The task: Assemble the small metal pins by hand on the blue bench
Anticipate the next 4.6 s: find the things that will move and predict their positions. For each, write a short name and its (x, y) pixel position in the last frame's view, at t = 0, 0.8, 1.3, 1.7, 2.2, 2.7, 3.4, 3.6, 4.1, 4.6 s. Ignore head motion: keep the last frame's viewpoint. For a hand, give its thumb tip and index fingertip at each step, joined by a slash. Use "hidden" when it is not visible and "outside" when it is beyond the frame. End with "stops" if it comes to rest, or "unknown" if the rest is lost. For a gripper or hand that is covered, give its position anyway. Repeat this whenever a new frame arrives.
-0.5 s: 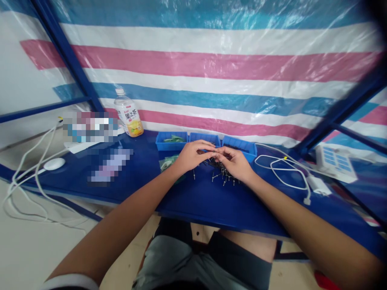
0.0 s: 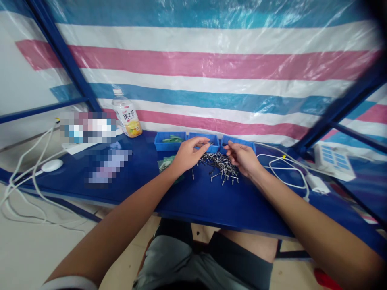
left hand: (209, 146)/(211, 141) (210, 148)/(213, 144) (212, 155)/(215, 148) (211, 152)/(214, 147) (211, 154)/(216, 148) (211, 154)/(213, 142) (210, 153)/(213, 142) (211, 152)/(212, 141) (212, 154)/(216, 147) (211, 152)/(208, 149)
right hand: (229, 140)/(225, 149) (216, 164)/(210, 164) (217, 153)/(219, 148) (214, 155)/(216, 148) (215, 154)/(215, 153) (215, 154)/(216, 148) (213, 158)/(211, 153) (213, 158)/(211, 146) (217, 152)/(217, 151) (214, 155)/(214, 150)

